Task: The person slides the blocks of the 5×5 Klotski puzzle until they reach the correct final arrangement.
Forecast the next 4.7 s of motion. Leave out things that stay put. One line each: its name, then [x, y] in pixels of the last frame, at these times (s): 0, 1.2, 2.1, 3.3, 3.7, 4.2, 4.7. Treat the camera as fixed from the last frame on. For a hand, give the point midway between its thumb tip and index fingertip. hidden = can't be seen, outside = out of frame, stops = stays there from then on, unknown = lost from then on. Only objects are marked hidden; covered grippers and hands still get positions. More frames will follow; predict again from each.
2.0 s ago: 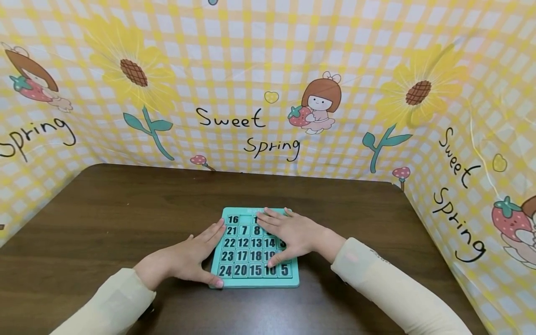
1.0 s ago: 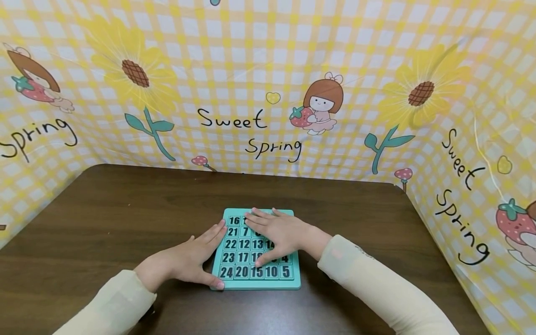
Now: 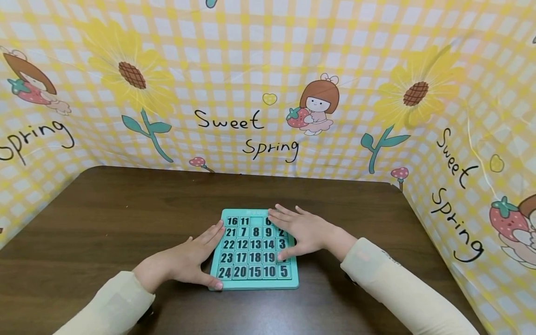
number 6 tile: [268, 221] [256, 222] stops
number 2 tile: [281, 233] [281, 233] [281, 233] [281, 233] [281, 230] [281, 226] [280, 221]
right hand: [263, 234] [258, 236] [281, 237] [277, 244] unknown

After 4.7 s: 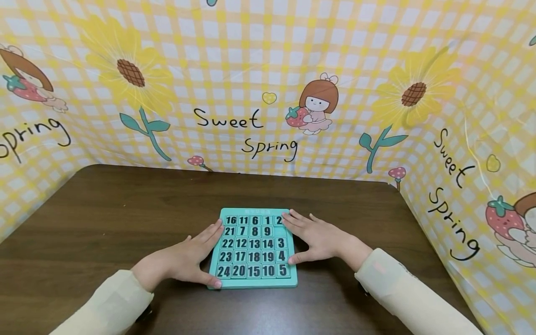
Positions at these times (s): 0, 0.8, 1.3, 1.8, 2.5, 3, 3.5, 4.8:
number 3 tile: [281, 243] [281, 243] [281, 243] [280, 235] stops
number 4 tile: [281, 256] [281, 256] [281, 256] [281, 256] [281, 256] [282, 256] hidden [281, 243]
right hand: [275, 238] [280, 258] [282, 261] [281, 254] [283, 256] [288, 280] unknown

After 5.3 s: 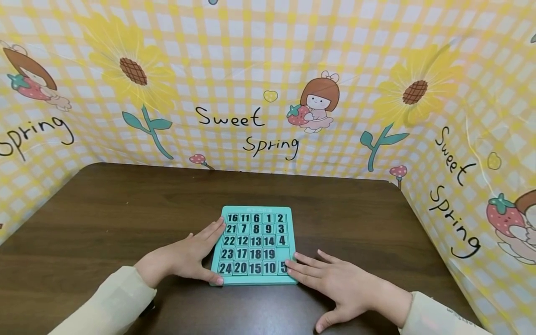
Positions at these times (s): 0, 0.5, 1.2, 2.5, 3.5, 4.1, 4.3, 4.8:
number 5 tile: [284, 267] [283, 257] [283, 254] stops
number 10 tile: [270, 268] [270, 268] [270, 268] [283, 268] hidden hidden hidden hidden
number 15 tile: [255, 269] [255, 269] [255, 269] [255, 269] hidden [269, 268] hidden hidden
right hand: [291, 295] [288, 282] [281, 282] [287, 292] unknown

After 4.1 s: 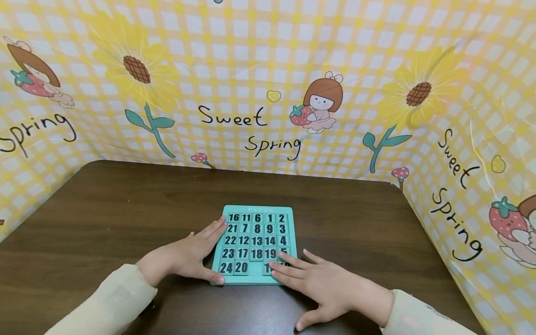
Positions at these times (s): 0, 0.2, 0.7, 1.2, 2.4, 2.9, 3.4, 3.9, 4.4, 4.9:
number 20 tile: [241, 267] [241, 267] [241, 267] hidden [254, 268] hidden hidden hidden hidden [255, 268]
number 24 tile: [226, 268] [226, 268] [226, 268] [226, 268] [226, 268] [226, 269] [231, 268] [236, 268] [241, 268] [241, 268]

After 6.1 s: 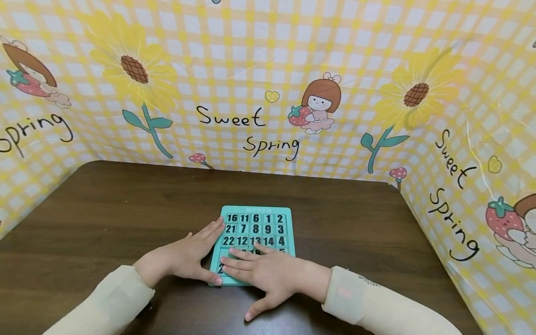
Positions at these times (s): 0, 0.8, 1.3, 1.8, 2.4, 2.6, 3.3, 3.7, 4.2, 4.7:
number 22 tile: [229, 241] [229, 241] [228, 247] [226, 253] stops
number 21 tile: [230, 229] [230, 229] [230, 229] [230, 229] [230, 229] [230, 229] hidden hidden [229, 241] [229, 241]

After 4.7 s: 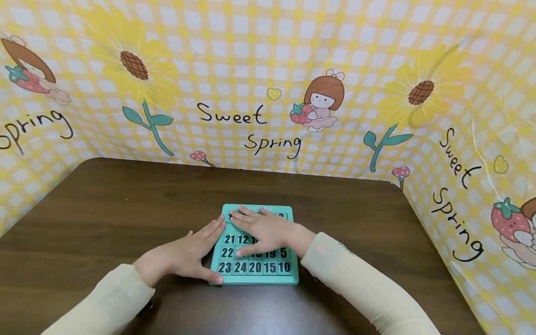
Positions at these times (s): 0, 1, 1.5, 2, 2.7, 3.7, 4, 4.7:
number 11 tile: [245, 216] [245, 216] [246, 217] [235, 217] stops

